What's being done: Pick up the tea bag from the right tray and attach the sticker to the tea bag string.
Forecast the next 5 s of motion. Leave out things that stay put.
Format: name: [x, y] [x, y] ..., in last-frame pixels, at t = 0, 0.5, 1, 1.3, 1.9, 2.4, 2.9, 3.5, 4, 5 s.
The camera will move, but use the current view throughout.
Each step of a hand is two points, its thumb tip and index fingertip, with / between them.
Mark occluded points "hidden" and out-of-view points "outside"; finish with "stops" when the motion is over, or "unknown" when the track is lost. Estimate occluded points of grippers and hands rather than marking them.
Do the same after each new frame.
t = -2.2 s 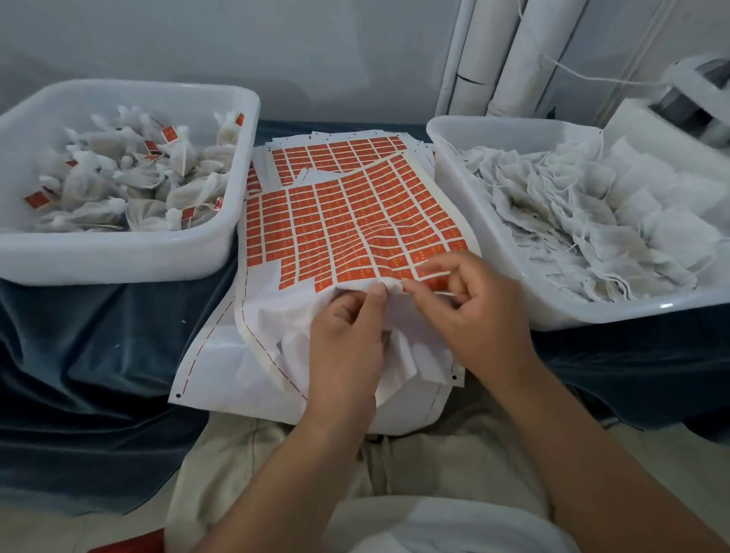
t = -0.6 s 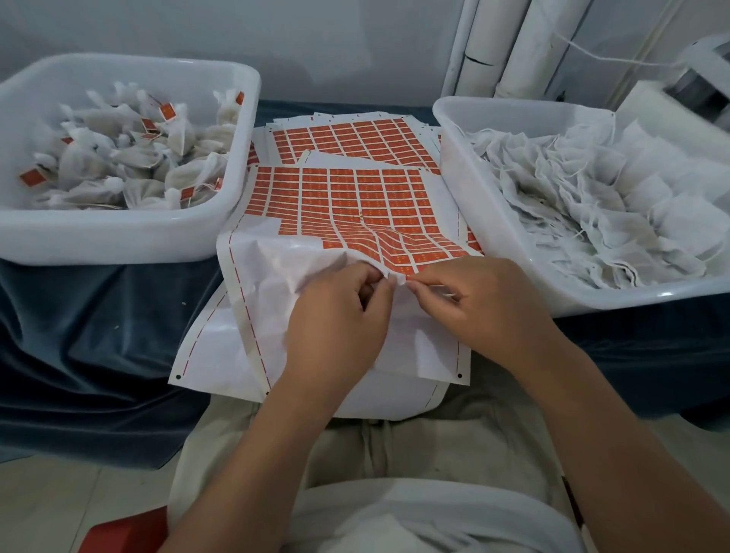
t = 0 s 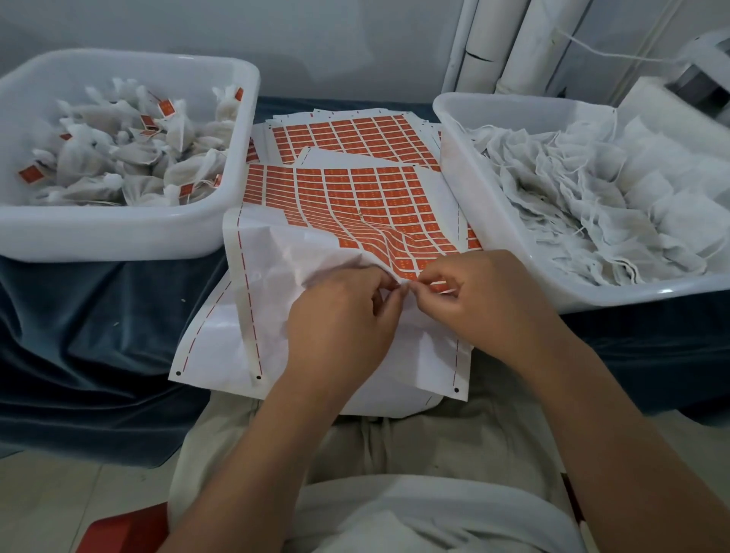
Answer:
sheet of orange stickers: [348, 253] [349, 259] [348, 255] [349, 254] [343, 242] stops
white tea bag with string: hidden hidden hidden hidden [474, 299] [436, 338] [431, 310] [413, 350] [413, 323] hidden
small orange sticker: hidden hidden hidden hidden [469, 208] [420, 240] [387, 238] [400, 278] [410, 277] [416, 286]
left hand: [405, 283]/[392, 296] [394, 271]/[396, 284] [392, 268]/[398, 291] [403, 280]/[400, 301] [365, 248]/[379, 249] [404, 238]/[418, 238] [370, 237]/[374, 237] [390, 272]/[385, 281] [405, 264]/[406, 280] [392, 258]/[403, 281]
right hand: [412, 284]/[414, 289] [422, 280]/[412, 282] [410, 276]/[405, 264] [413, 280]/[417, 296] [503, 196]/[480, 213] [447, 230]/[428, 241] [434, 246]/[410, 218] [421, 254]/[409, 213] [417, 250]/[405, 222] [423, 242]/[410, 219]

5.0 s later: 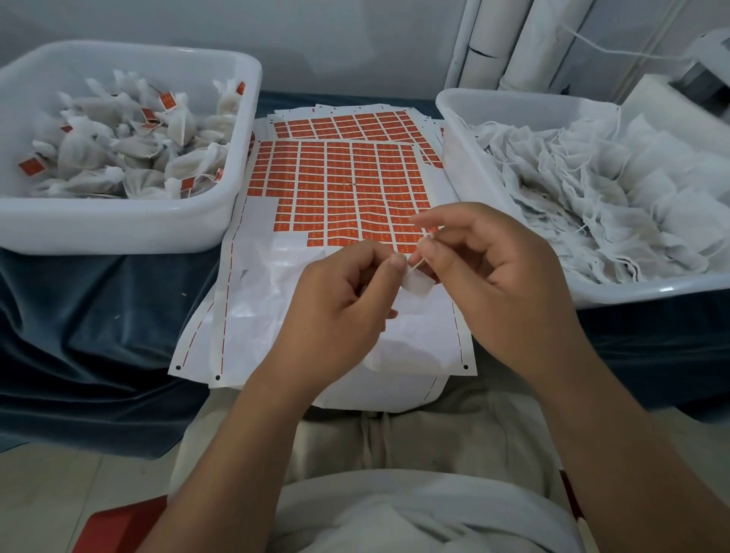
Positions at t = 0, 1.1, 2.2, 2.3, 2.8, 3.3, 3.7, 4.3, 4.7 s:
white tea bag with string: hidden [342, 348] [357, 351] [359, 348] [361, 338] [366, 331] [370, 324] [379, 336] [281, 258]
small orange sticker: [417, 282] [406, 281] [422, 292] [420, 283] [407, 280] [408, 275] [400, 268] [404, 268] [187, 86]
left hand: [394, 253]/[405, 277] [400, 262]/[409, 290] [418, 270]/[427, 278] [414, 263]/[422, 270] [403, 252]/[414, 256] [400, 246]/[409, 249] [392, 242]/[405, 244] [391, 249]/[406, 255] [148, 38]/[179, 82]
right hand: [426, 238]/[413, 214] [418, 244]/[404, 218] [423, 238]/[408, 212] [422, 233]/[417, 193] [409, 252]/[406, 278] [408, 249]/[408, 276] [405, 256]/[403, 272] [409, 259]/[415, 295] [418, 244]/[418, 302]

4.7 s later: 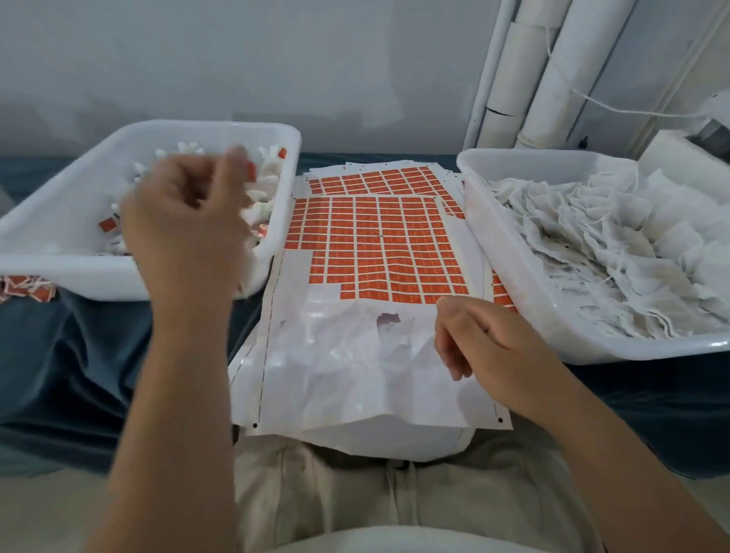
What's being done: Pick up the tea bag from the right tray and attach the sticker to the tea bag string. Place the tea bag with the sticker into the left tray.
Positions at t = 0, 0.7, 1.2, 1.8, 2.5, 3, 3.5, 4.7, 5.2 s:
white tea bag with string: [322, 317] [222, 228] stops
white tea bag with string: hidden hidden hidden [650, 290] [671, 298] [568, 279] [443, 331] [439, 365] [428, 366]
left hand: [224, 141]/[244, 169] [213, 182]/[217, 176] [410, 249]/[416, 263] [438, 284]/[442, 300] [455, 297]/[457, 313] [472, 307]/[472, 303] [442, 292]/[443, 309] [443, 291]/[457, 341] [456, 329]/[462, 355]
right hand: [442, 299]/[443, 354] [420, 332]/[434, 355] [598, 277]/[606, 313] [635, 322]/[652, 296] [694, 278]/[673, 277] [600, 247]/[599, 227] [471, 294]/[464, 263] [508, 280]/[542, 311] [511, 260]/[507, 281]

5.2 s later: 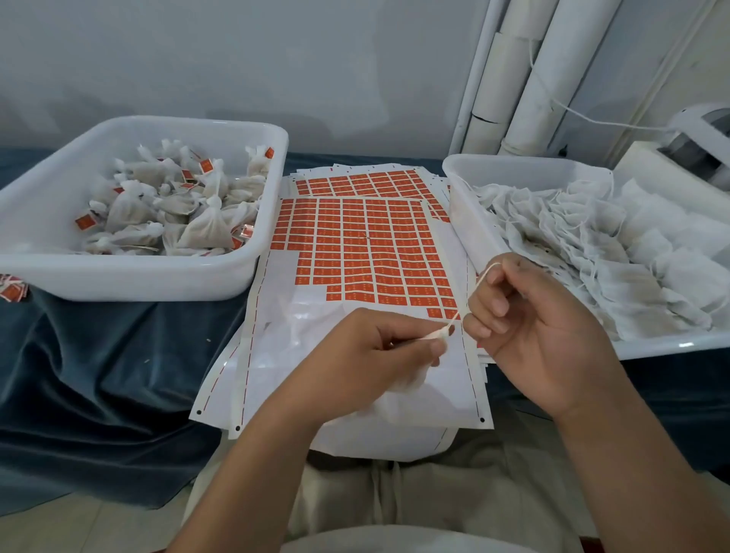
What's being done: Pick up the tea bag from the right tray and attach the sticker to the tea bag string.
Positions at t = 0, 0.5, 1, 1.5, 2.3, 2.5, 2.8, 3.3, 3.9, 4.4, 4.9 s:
white tea bag with string: [413, 367] [429, 347] [409, 330] [419, 334] [408, 364] [406, 370] [394, 394] [390, 407] [385, 398] [381, 392] [388, 399]
left hand: [440, 331]/[446, 356] [444, 322]/[466, 309] [420, 298]/[437, 303] [422, 317]/[446, 348] [441, 344]/[465, 355] [436, 338]/[465, 360] [435, 338]/[453, 374] [442, 338]/[445, 390] [425, 318]/[426, 366] [423, 318]/[424, 366] [431, 323]/[426, 373]
right hand: [493, 264]/[490, 284] [435, 307]/[418, 326] [448, 305]/[439, 325] [446, 345]/[440, 349] [454, 329]/[435, 324] [455, 335]/[438, 338] [442, 338]/[441, 349] [432, 346]/[422, 370] [429, 333]/[420, 339] [431, 338]/[421, 345] [430, 340]/[421, 358]

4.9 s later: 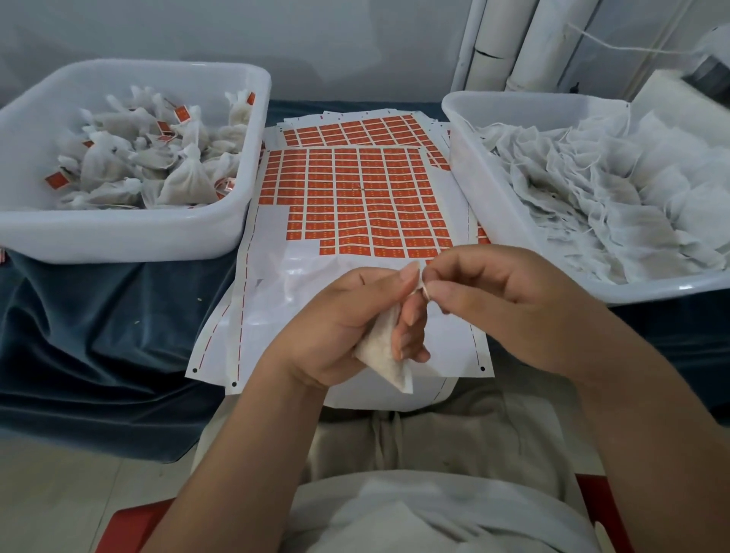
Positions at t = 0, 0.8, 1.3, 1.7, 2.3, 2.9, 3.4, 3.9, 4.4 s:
white tea bag with string: [384, 348] [383, 345] [385, 349] [389, 330] [398, 326] [415, 291] [390, 246] [397, 273] [406, 269]
left hand: [428, 267]/[423, 320] [424, 265]/[423, 319] [422, 269]/[430, 324] [421, 250]/[436, 303] [423, 257]/[437, 294] [423, 246]/[430, 256] [404, 226]/[418, 243] [399, 228]/[402, 224] [399, 230]/[404, 202]
right hand: [428, 287]/[418, 306] [425, 286]/[420, 307] [434, 283]/[430, 308] [439, 271]/[430, 279] [442, 276]/[442, 281] [445, 271]/[441, 282] [418, 262]/[395, 264] [423, 251]/[406, 250] [424, 253]/[412, 252]

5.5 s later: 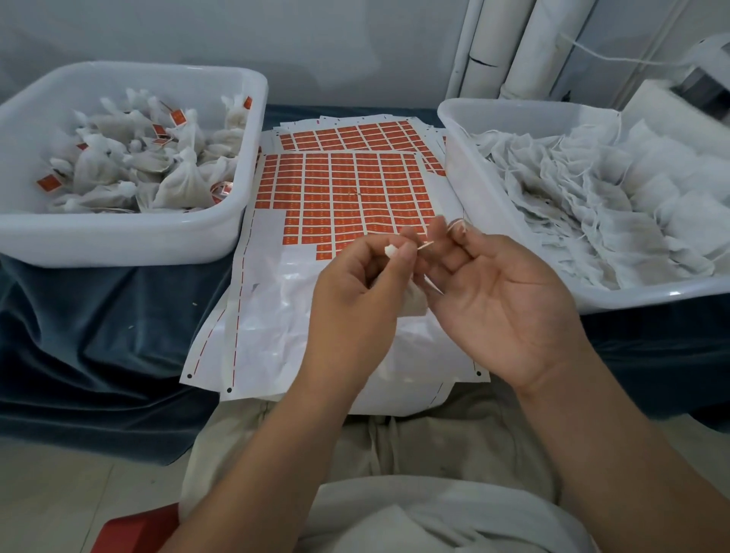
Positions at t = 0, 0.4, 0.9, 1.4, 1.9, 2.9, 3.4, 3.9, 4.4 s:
sheet of orange stickers: [346, 242] [346, 242] [350, 258] [351, 268] [353, 267] [352, 267] [351, 267] [354, 261] [352, 250]
white tea bag with string: [411, 294] [428, 286] hidden hidden hidden hidden hidden [442, 332] [437, 328]
small orange sticker: hidden hidden hidden hidden hidden [432, 291] [443, 283] [442, 248] [410, 237]
left hand: [405, 243]/[421, 245] [408, 235]/[411, 231] [396, 303]/[364, 271] [416, 298]/[401, 293] [413, 295]/[404, 289] [405, 292]/[400, 285] [408, 291]/[400, 284] [404, 254]/[408, 270] [400, 245]/[413, 249]
right hand: [451, 234]/[447, 233] [488, 211]/[485, 221] [415, 282]/[426, 267] [414, 291]/[425, 272] [424, 289]/[425, 286] [419, 292]/[425, 284] [436, 285]/[440, 289] [457, 238]/[476, 272] [463, 231]/[436, 234]

